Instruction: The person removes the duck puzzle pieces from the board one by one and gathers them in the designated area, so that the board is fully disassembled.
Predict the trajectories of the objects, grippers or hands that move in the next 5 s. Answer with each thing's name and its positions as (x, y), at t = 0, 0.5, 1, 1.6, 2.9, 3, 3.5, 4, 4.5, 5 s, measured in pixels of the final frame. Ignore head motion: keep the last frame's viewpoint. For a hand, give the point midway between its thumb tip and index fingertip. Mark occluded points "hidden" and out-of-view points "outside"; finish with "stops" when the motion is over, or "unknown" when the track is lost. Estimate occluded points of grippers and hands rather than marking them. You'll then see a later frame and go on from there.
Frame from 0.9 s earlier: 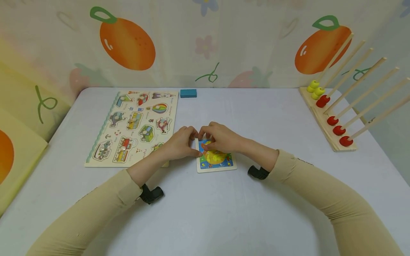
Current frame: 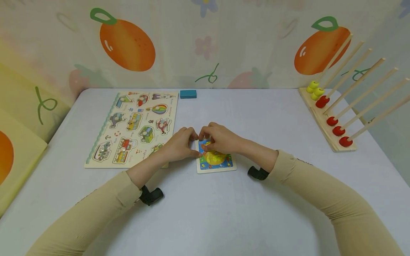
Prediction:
blue and orange corner puzzle piece: (203, 146) (204, 145) (204, 145) (218, 138) (250, 123) (250, 124) (247, 128) stops
right hand: (198, 145) (198, 143) (201, 140) (212, 134) (246, 119) (246, 119) (243, 124) (242, 124) (242, 124) (236, 120)

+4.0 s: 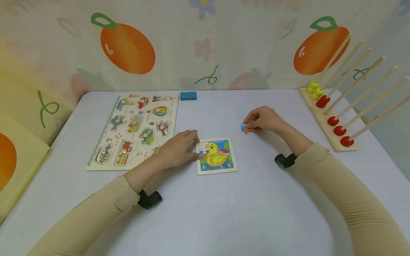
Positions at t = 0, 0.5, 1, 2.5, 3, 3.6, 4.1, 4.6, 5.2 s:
right hand: (242, 125) (242, 125) (236, 120) (206, 148) (206, 149) (206, 149) (206, 149) (206, 148) (206, 142)

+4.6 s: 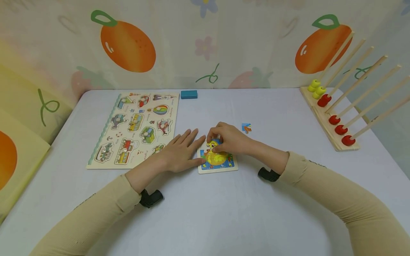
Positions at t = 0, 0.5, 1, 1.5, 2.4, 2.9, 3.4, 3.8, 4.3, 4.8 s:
yellow duck head puzzle piece: (213, 144) (212, 145) (213, 145) (213, 146) (215, 139) (231, 128) (246, 122) (256, 121) (260, 124) (260, 127)
right hand: (206, 147) (207, 141) (209, 139) (209, 139) (211, 133) (227, 123) (242, 118) (252, 118) (256, 120) (256, 123)

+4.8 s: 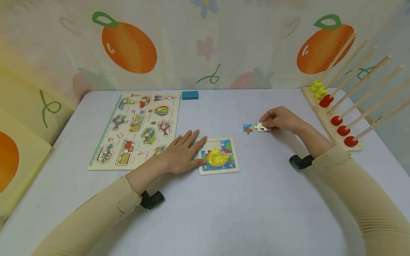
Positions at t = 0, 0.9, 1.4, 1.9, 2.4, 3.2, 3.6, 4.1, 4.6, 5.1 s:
right hand: (257, 124) (257, 125) (258, 114) (240, 120) (223, 134) (220, 150) stops

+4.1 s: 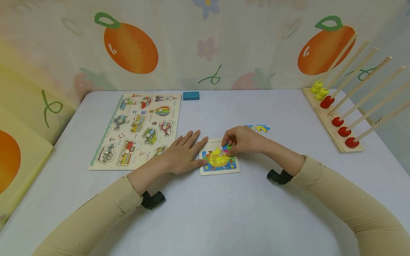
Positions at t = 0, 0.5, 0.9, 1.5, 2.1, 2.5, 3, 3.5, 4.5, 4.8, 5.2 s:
blue, green and pink corner puzzle piece: (227, 147) (227, 147) (227, 146) (227, 144) (227, 142) (230, 137) (242, 128) (258, 120) (277, 126) stops
right hand: (222, 152) (221, 151) (221, 151) (221, 148) (220, 142) (223, 137) (235, 127) (251, 119) (271, 123) stops

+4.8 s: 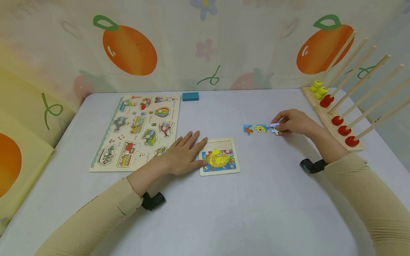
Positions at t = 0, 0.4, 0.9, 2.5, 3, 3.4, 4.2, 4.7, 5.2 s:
right hand: (269, 126) (270, 125) (270, 125) (253, 120) (229, 132) (213, 142) (207, 156) stops

